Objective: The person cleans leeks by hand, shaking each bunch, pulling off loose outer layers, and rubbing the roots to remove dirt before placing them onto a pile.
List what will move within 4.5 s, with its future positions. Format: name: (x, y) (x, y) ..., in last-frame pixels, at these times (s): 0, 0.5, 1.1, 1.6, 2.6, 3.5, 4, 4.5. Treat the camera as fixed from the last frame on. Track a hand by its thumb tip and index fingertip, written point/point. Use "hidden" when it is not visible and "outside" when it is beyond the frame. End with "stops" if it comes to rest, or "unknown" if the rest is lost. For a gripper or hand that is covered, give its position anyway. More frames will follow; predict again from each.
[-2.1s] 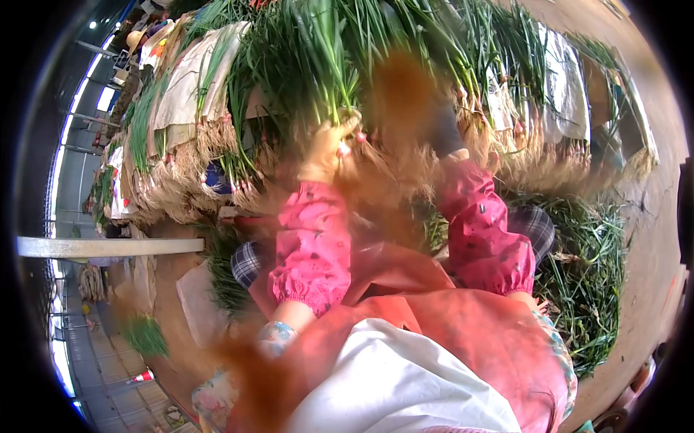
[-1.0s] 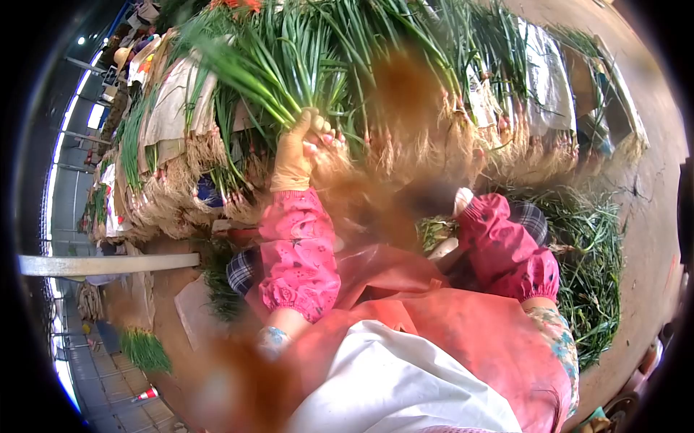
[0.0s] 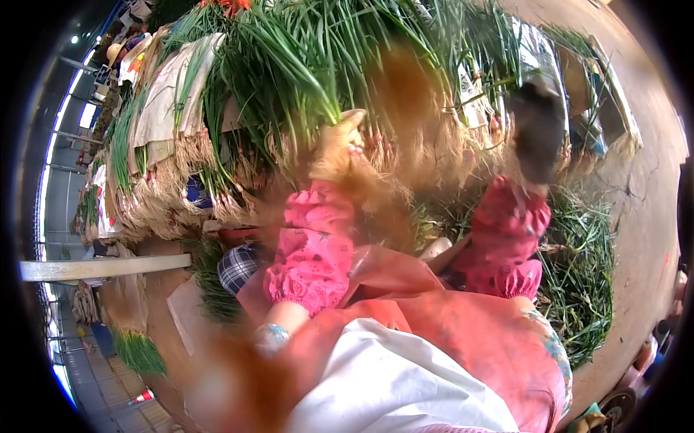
large bunch of green leeks: (317, 89) (358, 85) (286, 117) (216, 71) (350, 123) (324, 93) (358, 70) (345, 89)
left hand: (365, 114)/(367, 115) (385, 119)/(383, 122) (307, 163)/(314, 155) (268, 68)/(276, 63) (381, 155)/(384, 160) (378, 113)/(382, 111) (393, 100)/(398, 101) (366, 128)/(370, 121)
right hand: (536, 89)/(523, 82) (392, 107)/(395, 99) (583, 168)/(592, 163) (423, 120)/(431, 119) (393, 123)/(390, 127) (547, 148)/(554, 149) (408, 124)/(413, 123) (413, 131)/(417, 136)

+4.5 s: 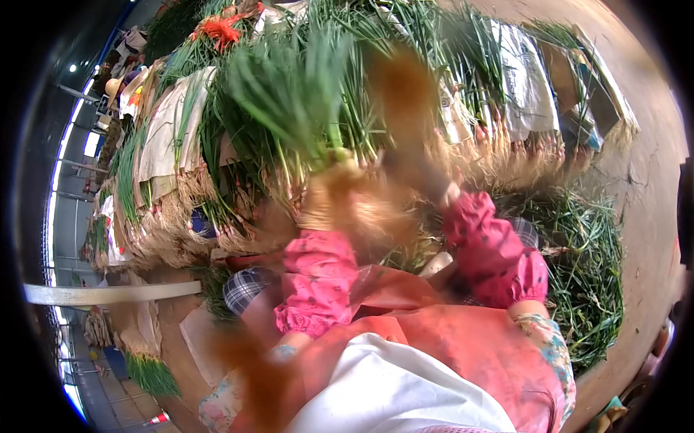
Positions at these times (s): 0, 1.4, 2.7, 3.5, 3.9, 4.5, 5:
large bunch of green leeks: (320, 124) (345, 113) (351, 156) (265, 140) (288, 158) (341, 154) (343, 165)
left hand: (342, 160)/(347, 152) (389, 147)/(391, 143) (391, 191)/(395, 187) (309, 166)/(312, 155) (323, 179)/(328, 172) (394, 180)/(394, 174) (390, 198)/(393, 194)
right hand: (394, 155)/(400, 158) (409, 124)/(421, 118) (401, 185)/(405, 179) (427, 147)/(432, 147) (454, 89)/(463, 87) (413, 159)/(416, 155) (390, 169)/(396, 166)

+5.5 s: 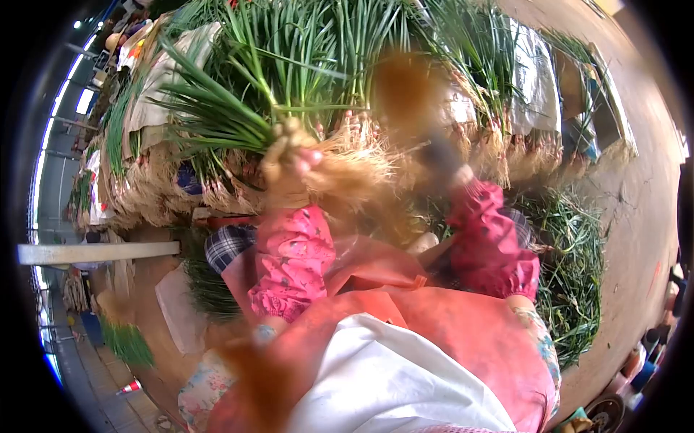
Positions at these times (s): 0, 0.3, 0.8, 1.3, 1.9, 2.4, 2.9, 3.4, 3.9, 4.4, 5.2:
large bunch of green leeks: (255, 121) (275, 135) (246, 154) (232, 158) (298, 113) (320, 128) (275, 109) (308, 101) (347, 86) (340, 82) (278, 83)
left hand: (285, 143)/(283, 134) (310, 156)/(309, 145) (275, 180)/(281, 169) (264, 183)/(263, 171) (347, 145)/(350, 137) (362, 167)/(365, 161) (317, 120)/(324, 112) (348, 127)/(350, 123) (389, 124)/(385, 125) (361, 119)/(361, 119) (305, 107)/(311, 97)
right hand: (397, 147)/(398, 142) (360, 91)/(368, 87) (362, 146)/(362, 142) (425, 75)/(427, 78) (410, 116)/(418, 113) (421, 86)/(426, 78) (461, 120)/(471, 108) (388, 104)/(385, 98) (504, 97)/(511, 90) (501, 57)/(499, 60) (370, 101)/(377, 102)

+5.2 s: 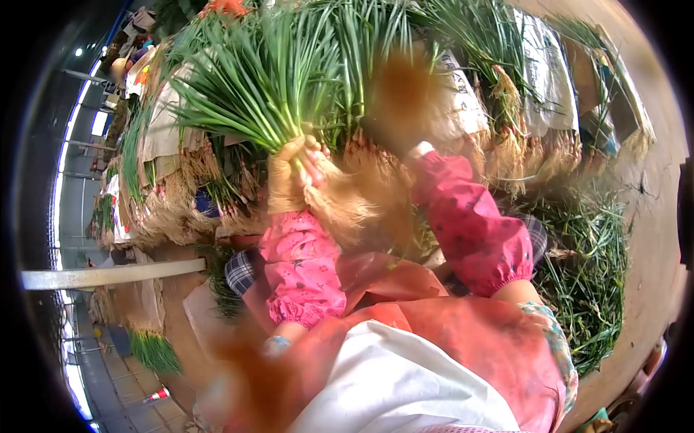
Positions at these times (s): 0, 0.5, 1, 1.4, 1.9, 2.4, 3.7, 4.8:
large bunch of green leeks: (273, 117) (311, 140) (305, 164) (270, 151) (292, 140) (278, 144) (313, 133) (250, 171)
left hand: (303, 140)/(309, 127) (345, 174)/(351, 162) (335, 200)/(341, 197) (306, 179)/(310, 162) (332, 169)/(338, 159) (307, 176)/(313, 162) (356, 176)/(358, 168) (295, 215)/(309, 202)
right hand: (375, 118)/(383, 118) (370, 142)/(371, 143) (342, 181)/(348, 171) (362, 145)/(377, 136) (367, 115)/(380, 112) (385, 162)/(382, 164) (370, 119)/(378, 114) (463, 112)/(471, 110)

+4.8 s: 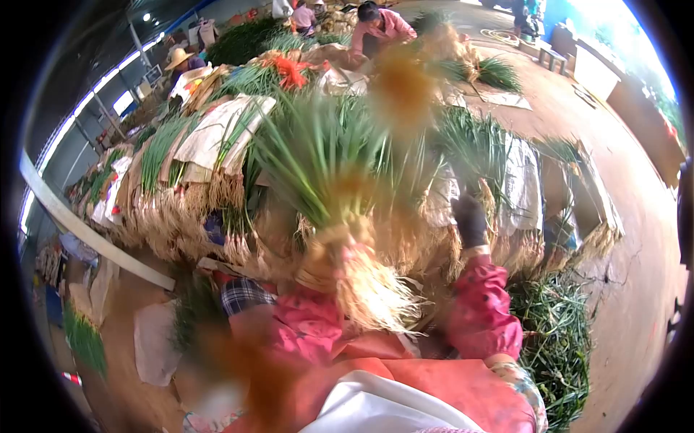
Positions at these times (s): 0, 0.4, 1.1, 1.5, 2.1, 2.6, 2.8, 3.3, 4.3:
large bunch of green leeks: (327, 189) (319, 218) (202, 210) (120, 242) (152, 318) (221, 360) (221, 363) (216, 345) (210, 328)
left hand: (346, 228)/(358, 222) (368, 233)/(372, 224) (243, 248)/(243, 233) (142, 260)/(143, 256) (156, 336)/(158, 336) (237, 358)/(241, 357) (238, 363)/(240, 363) (230, 352)/(234, 354) (189, 315)/(191, 308)
right hand: (452, 206)/(458, 205) (378, 253)/(379, 238) (308, 233)/(294, 224) (211, 253)/(208, 241) (149, 320)/(145, 319) (273, 354)/(271, 350) (257, 348)/(258, 342) (229, 349)/(237, 349) (383, 274)/(381, 269)

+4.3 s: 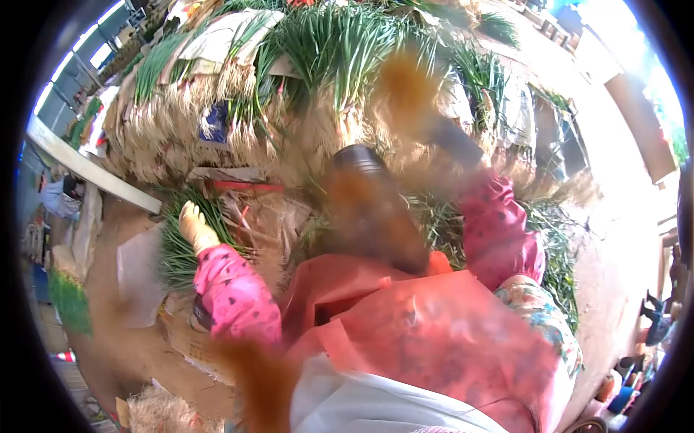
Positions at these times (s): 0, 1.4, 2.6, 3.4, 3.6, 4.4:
small bunch of green leeks: hidden hidden (382, 83) (335, 29) (352, 58) (356, 69)
left hand: (187, 206)/(188, 200) (322, 88)/(325, 87) (373, 93)/(385, 97) (327, 47)/(335, 50) (360, 78)/(363, 82) (355, 85)/(365, 85)
right hand: (419, 123)/(411, 127) (411, 90)/(408, 76) (441, 105)/(439, 107) (393, 155)/(395, 158) (395, 88)/(404, 94) (464, 89)/(461, 91)

